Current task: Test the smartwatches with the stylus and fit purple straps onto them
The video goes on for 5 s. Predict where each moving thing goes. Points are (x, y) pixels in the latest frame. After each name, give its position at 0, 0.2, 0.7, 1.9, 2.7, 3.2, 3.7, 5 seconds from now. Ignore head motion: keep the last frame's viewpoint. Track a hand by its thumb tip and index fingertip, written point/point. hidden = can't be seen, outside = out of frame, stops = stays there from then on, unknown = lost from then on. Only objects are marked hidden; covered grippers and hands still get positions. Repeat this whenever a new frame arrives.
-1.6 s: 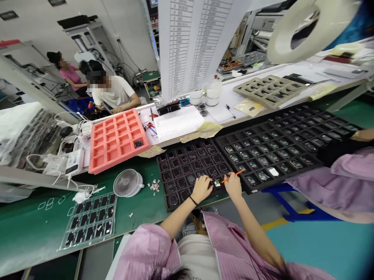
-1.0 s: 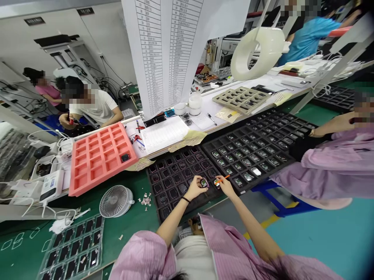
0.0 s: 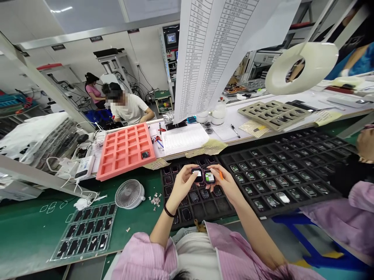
orange stylus: (220, 174) (219, 172) (219, 170) (217, 168) (213, 169) stops
purple smartwatch body: (198, 175) (196, 173) (194, 171) (189, 170) stops
purple smartwatch body: (209, 177) (207, 174) (206, 171) (206, 168) (204, 169) stops
left hand: (198, 172)/(198, 167) (200, 173)/(197, 167) (195, 167)/(195, 164) (193, 179)/(189, 162) (191, 168)/(190, 162) (190, 167)/(193, 165) (193, 171)/(191, 164) (194, 168)/(193, 166)
right hand: (211, 170)/(208, 169) (209, 172)/(206, 166) (209, 168)/(205, 163) (204, 176)/(205, 162) (205, 170)/(202, 163) (207, 167)/(203, 166) (205, 173)/(203, 165) (206, 170)/(203, 165)

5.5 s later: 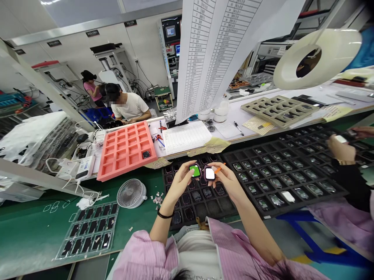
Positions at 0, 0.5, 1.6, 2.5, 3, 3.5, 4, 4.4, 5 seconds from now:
orange stylus: (216, 168) (217, 172) (221, 169) (221, 168) (219, 171) (217, 175) (215, 177) (214, 175) (213, 183)
purple smartwatch body: (195, 170) (193, 173) (192, 172) (193, 171) (205, 176) (203, 177) (201, 179) (200, 179) (191, 170)
purple smartwatch body: (210, 173) (206, 174) (212, 174) (215, 174) (213, 174) (209, 177) (208, 178) (207, 177) (196, 171)
left hand: (195, 169)/(196, 162) (196, 166)/(196, 167) (196, 167)/(196, 166) (196, 168)/(196, 165) (208, 184)/(207, 168) (209, 183)/(210, 168) (210, 185)/(209, 170) (209, 183)/(209, 170) (195, 175)/(199, 166)
right hand: (212, 168)/(207, 167) (207, 179)/(204, 166) (211, 171)/(209, 167) (212, 171)/(211, 167) (213, 168)/(207, 166) (209, 178)/(204, 166) (208, 179)/(202, 168) (204, 180)/(201, 167) (203, 182)/(196, 170)

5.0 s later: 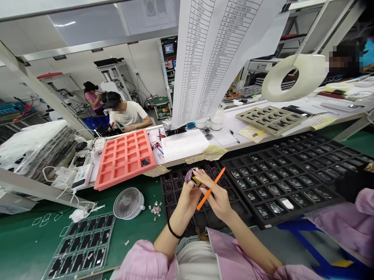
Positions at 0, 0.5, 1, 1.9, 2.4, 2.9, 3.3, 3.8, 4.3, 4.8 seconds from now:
orange stylus: (211, 189) (220, 186) (227, 191) (216, 188) (236, 191) (249, 193) (248, 194) (247, 194) (243, 192) (217, 178)
purple smartwatch body: (190, 177) (191, 178) (192, 179) (190, 179) (193, 181) (200, 186) (200, 185) (201, 186) (200, 185) (196, 182)
purple smartwatch body: (195, 178) (196, 180) (197, 182) (194, 181) (198, 179) (206, 184) (205, 184) (206, 184) (205, 183) (201, 178)
left hand: (194, 181)/(198, 173) (192, 181)/(200, 174) (194, 183)/(200, 174) (190, 180)/(199, 176) (205, 189)/(198, 172) (211, 194)/(203, 176) (210, 193)/(203, 176) (210, 193)/(206, 175) (207, 189)/(205, 174) (202, 185)/(202, 172)
right hand: (201, 189)/(195, 177) (208, 187)/(199, 180) (209, 191)/(202, 183) (207, 191)/(196, 183) (237, 192)/(216, 171) (250, 182)/(226, 191) (244, 182)/(222, 190) (244, 183)/(222, 193) (243, 180)/(221, 190) (200, 185)/(214, 183)

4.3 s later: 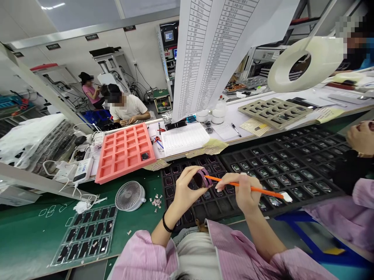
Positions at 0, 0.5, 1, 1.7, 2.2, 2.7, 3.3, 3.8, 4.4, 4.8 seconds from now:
orange stylus: (244, 187) (217, 172) (220, 173) (221, 183) (222, 209) (194, 206) (145, 209) stops
purple smartwatch body: (199, 179) (196, 175) (199, 176) (192, 185) (201, 212) hidden hidden hidden hidden hidden
purple smartwatch body: (205, 177) (201, 172) (207, 172) (211, 183) (213, 210) stops
stack of purple smartwatch bodies: hidden hidden hidden hidden hidden hidden hidden hidden (176, 165) (199, 163)
left hand: (207, 183)/(205, 168) (201, 179)/(202, 166) (209, 181)/(207, 164) (198, 192)/(195, 179) (206, 215)/(205, 209) (189, 213)/(191, 217) (161, 189)/(164, 187) (170, 174)/(172, 169) (176, 168)/(180, 165) (197, 163)/(197, 160)
right hand: (244, 174)/(221, 184) (200, 179)/(214, 177) (204, 177)/(221, 179) (210, 182)/(221, 189) (213, 207)/(219, 212) (196, 212)/(189, 199) (184, 202)/(181, 193) (184, 201)/(181, 191) (197, 189)/(194, 182) (203, 172)/(201, 161)

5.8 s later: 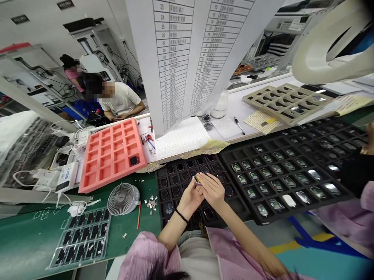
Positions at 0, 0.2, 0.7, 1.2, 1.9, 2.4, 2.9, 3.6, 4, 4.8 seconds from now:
stack of purple smartwatch bodies: (198, 180) (188, 177) (171, 170) (170, 170) (182, 167) (192, 163) (192, 178) (170, 212) (169, 200) (171, 176)
left hand: (195, 177)/(198, 179) (185, 173)/(185, 170) (170, 174)/(174, 169) (171, 173)/(174, 168) (181, 171)/(184, 166) (190, 167)/(194, 163) (192, 184)/(192, 169) unknown
right hand: (202, 183)/(195, 176) (194, 183)/(192, 171) (202, 193)/(200, 183) (202, 193)/(200, 183) (203, 193)/(201, 184) (203, 193)/(200, 183) (197, 184)/(195, 177) (168, 206)/(169, 203) (169, 194)/(166, 192) (168, 169)/(160, 173)

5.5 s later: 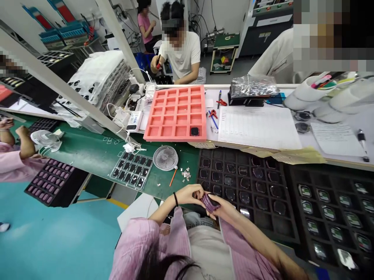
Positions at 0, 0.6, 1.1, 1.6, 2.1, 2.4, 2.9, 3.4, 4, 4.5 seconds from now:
stack of purple smartwatch bodies: (209, 203) (217, 187) (217, 183) (218, 189) (218, 198) (212, 202) (223, 191) (222, 177) (222, 179) (217, 180)
left hand: (206, 207)/(201, 199) (189, 176)/(191, 177) (206, 186)/(206, 184) (210, 192)/(211, 191) (212, 203)/(208, 196) (207, 198)/(202, 194) (188, 169)/(189, 169) (217, 173)/(216, 170) (217, 179)/(218, 171) (211, 180)/(211, 172)
right hand: (208, 195)/(202, 194) (218, 180)/(212, 176) (218, 175)/(209, 174) (216, 178)/(211, 181) (215, 191)/(209, 192) (210, 195)/(205, 197) (224, 184)/(217, 180) (224, 173)/(223, 163) (224, 177)/(230, 166) (218, 178)/(222, 166)

